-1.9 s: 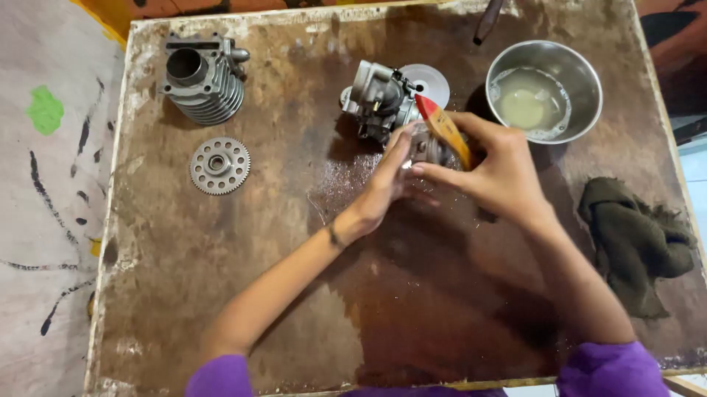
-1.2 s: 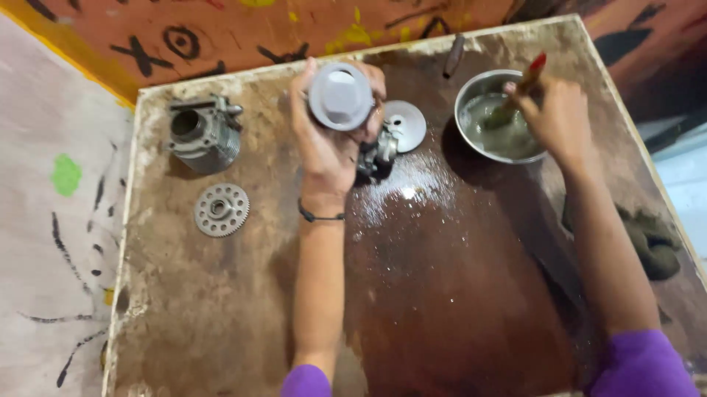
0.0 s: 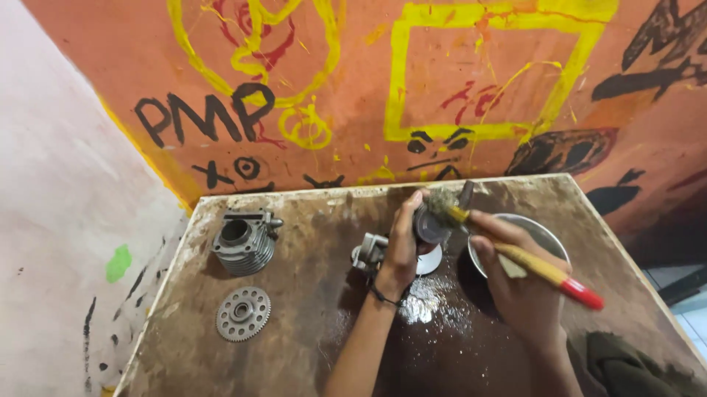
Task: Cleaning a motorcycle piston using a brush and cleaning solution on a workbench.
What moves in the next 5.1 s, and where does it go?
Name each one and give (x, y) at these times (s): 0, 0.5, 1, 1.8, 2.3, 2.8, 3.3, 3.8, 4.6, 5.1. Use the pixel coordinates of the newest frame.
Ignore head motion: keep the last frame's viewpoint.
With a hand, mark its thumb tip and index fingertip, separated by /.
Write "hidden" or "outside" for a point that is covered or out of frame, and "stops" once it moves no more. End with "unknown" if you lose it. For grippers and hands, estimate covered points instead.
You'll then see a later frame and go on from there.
yellow paintbrush with red tip: (508, 249) (493, 271) (483, 265) (499, 265) (500, 271) (516, 256) (512, 268) (514, 277) stops
left hand: (414, 195)/(436, 201) (406, 199)/(430, 213) (413, 202)/(436, 207) (414, 207)/(438, 205) (419, 203)/(443, 217) (416, 201)/(441, 212) (422, 205)/(444, 216) (419, 206)/(441, 216) (411, 208)/(436, 219) (409, 207)/(436, 220)
right hand: (480, 237)/(483, 215) (443, 261)/(448, 235) (454, 235)/(459, 213) (463, 237)/(463, 214) (448, 265)/(445, 238) (469, 240)/(469, 219) (467, 239)/(473, 220) (468, 243)/(476, 221) (469, 244)/(474, 222) (467, 262)/(468, 239)

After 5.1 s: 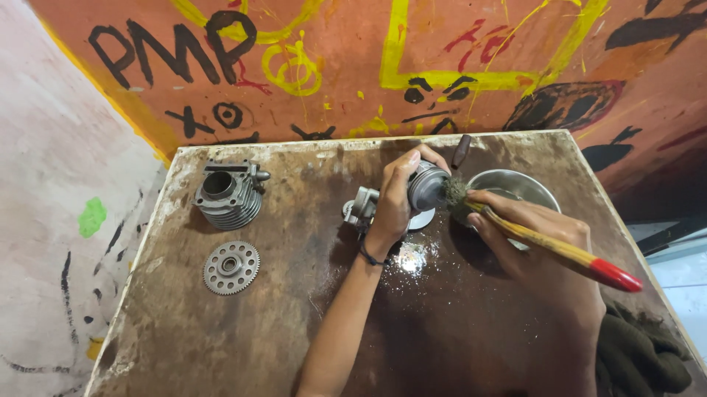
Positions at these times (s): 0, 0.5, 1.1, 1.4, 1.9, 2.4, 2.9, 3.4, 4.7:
silver metal piston: (426, 186) (432, 192) (431, 185) (423, 184) (428, 180) (398, 168) (405, 159) (427, 185) (425, 190)
yellow paintbrush with red tip: (528, 235) (531, 245) (526, 241) (511, 248) (536, 242) (545, 239) (477, 253) (524, 247) (514, 249)
left hand: (412, 157)/(441, 171) (417, 160)/(443, 175) (411, 152)/(442, 167) (394, 149)/(435, 170) (399, 148)/(437, 158) (367, 138)/(409, 153) (373, 135)/(419, 148) (395, 149)/(436, 170) (398, 153)/(435, 177)
right hand: (476, 217)/(479, 192) (476, 218)/(480, 187) (463, 233)/(462, 203) (455, 236)/(455, 206) (470, 218)/(475, 190) (489, 215)/(493, 185) (446, 252)/(427, 220) (455, 234)/(456, 206) (452, 235)/(451, 210)

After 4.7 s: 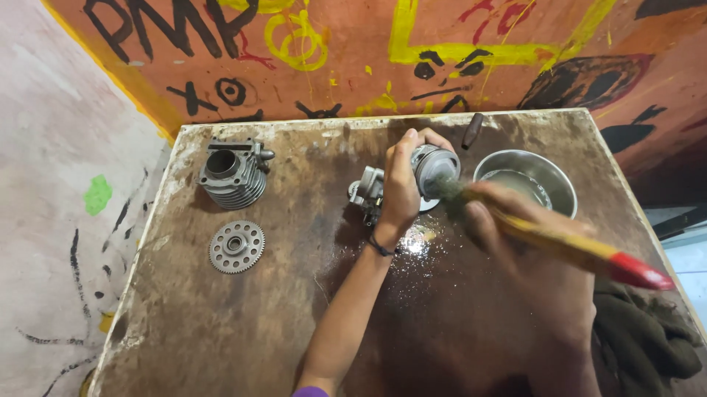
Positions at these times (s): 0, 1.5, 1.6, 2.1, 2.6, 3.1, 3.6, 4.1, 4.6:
silver metal piston: (435, 170) (436, 177) (431, 174) (425, 174) (427, 153) (420, 164) (422, 168) (442, 180) (425, 172)
yellow paintbrush with red tip: (530, 233) (559, 233) (548, 240) (518, 245) (552, 235) (518, 240) (527, 241) (542, 254) (536, 251)
left hand: (407, 130)/(446, 156) (420, 141)/(448, 159) (406, 136)/(446, 158) (389, 134)/(438, 159) (398, 117)/(445, 130) (391, 126)/(429, 144) (400, 133)/(436, 148) (434, 156)/(454, 162) (400, 137)/(439, 160)
right hand: (463, 217)/(464, 191) (499, 195)/(509, 167) (488, 204)/(496, 175) (462, 226)/(461, 196) (498, 196)/(510, 168) (464, 216)/(463, 189) (466, 214)/(470, 186) (493, 210)/(497, 188) (459, 228)/(458, 204)

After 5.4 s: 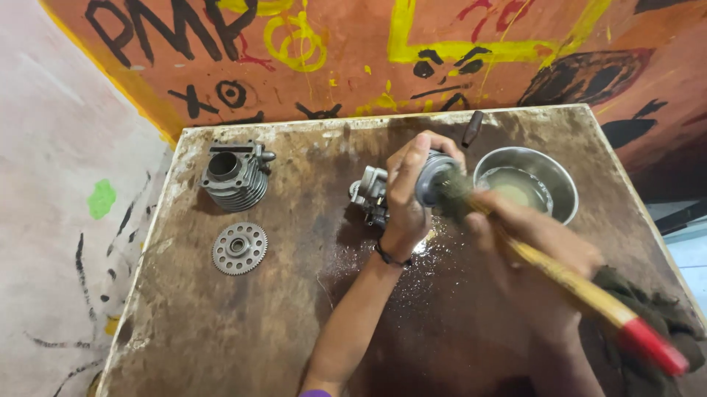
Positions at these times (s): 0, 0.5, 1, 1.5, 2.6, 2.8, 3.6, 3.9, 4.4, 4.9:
silver metal piston: (435, 178) (410, 153) (448, 151) (421, 169) (460, 150) (445, 170) (439, 186) (436, 180) (452, 190) (445, 184)
yellow paintbrush with red tip: (536, 258) (546, 231) (537, 242) (556, 234) (558, 216) (553, 231) (536, 253) (554, 239) (552, 235) (562, 216)
left hand: (412, 141)/(451, 159) (382, 137)/(413, 125) (422, 133)/(442, 122) (380, 126)/(427, 150) (440, 138)/(475, 108) (412, 145)/(461, 152) (406, 134)/(455, 168) (397, 144)/(451, 163) (427, 147)/(466, 175) (404, 143)/(456, 163)
right hand: (487, 207)/(497, 184) (486, 200)/(492, 175) (479, 202)/(489, 175) (484, 216)/(484, 193) (522, 175)/(539, 153) (511, 200)/(518, 185) (482, 215)/(489, 202) (510, 201)/(514, 183) (490, 214)/(486, 195) (513, 204)/(512, 187)

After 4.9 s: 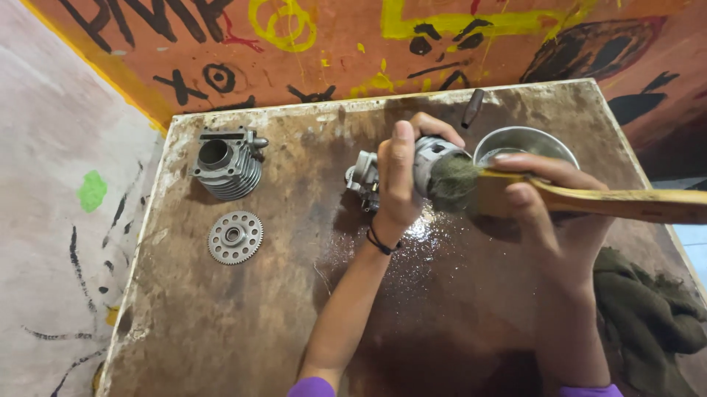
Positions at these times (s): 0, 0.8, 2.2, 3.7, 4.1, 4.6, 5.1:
silver metal piston: (440, 167) (422, 153) (426, 163) (421, 174) (412, 171) (416, 169) (408, 183)
yellow paintbrush with red tip: (563, 198) (563, 222) (559, 213) (546, 218) (535, 244) (528, 242) (545, 236)
left hand: (394, 124)/(451, 144) (368, 119)/(435, 123) (382, 137)/(444, 137) (366, 142)/(439, 148) (357, 133)/(429, 150) (368, 137)/(429, 148) (353, 132)/(431, 160)
right hand: (512, 187)/(511, 168) (517, 192)/(528, 163) (512, 179)/(511, 159) (500, 182)/(503, 162) (477, 206)/(481, 190) (467, 206)/(471, 190) (493, 200)/(498, 190)

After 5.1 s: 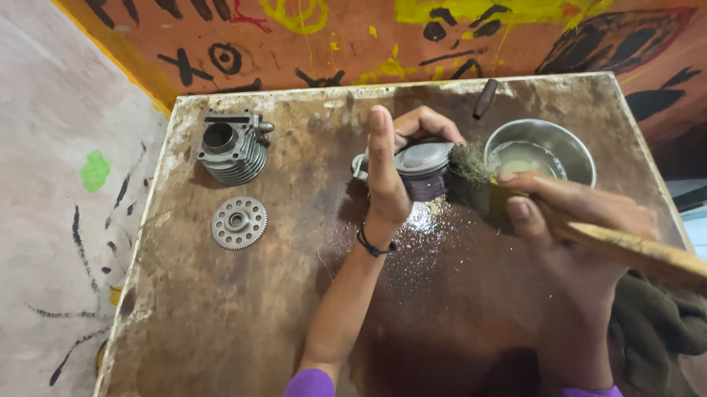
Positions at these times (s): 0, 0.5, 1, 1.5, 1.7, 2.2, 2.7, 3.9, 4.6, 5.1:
silver metal piston: (423, 169) (434, 172) (435, 172) (439, 179) (448, 190) (451, 178) (450, 183) (451, 195) (419, 150) (415, 148)
yellow paintbrush with red tip: (569, 229) (570, 239) (578, 260) (585, 222) (591, 218) (585, 244) (592, 263) (571, 312) (499, 253) (538, 253)
left hand: (368, 112)/(448, 146) (396, 137)/(441, 146) (374, 120)/(448, 154) (373, 146)/(460, 153) (396, 160)/(469, 155) (421, 164)/(473, 143) (409, 170)/(466, 149) (396, 191)/(473, 162) (359, 98)/(414, 108) (373, 105)/(415, 117)
right hand: (515, 190)/(520, 179) (514, 204)/(523, 195) (530, 232)/(528, 227) (527, 217)/(567, 173) (541, 221)/(563, 189) (556, 214)/(538, 198) (550, 231)/(533, 218) (535, 319)/(523, 286) (452, 232)/(452, 213) (491, 218)/(484, 205)

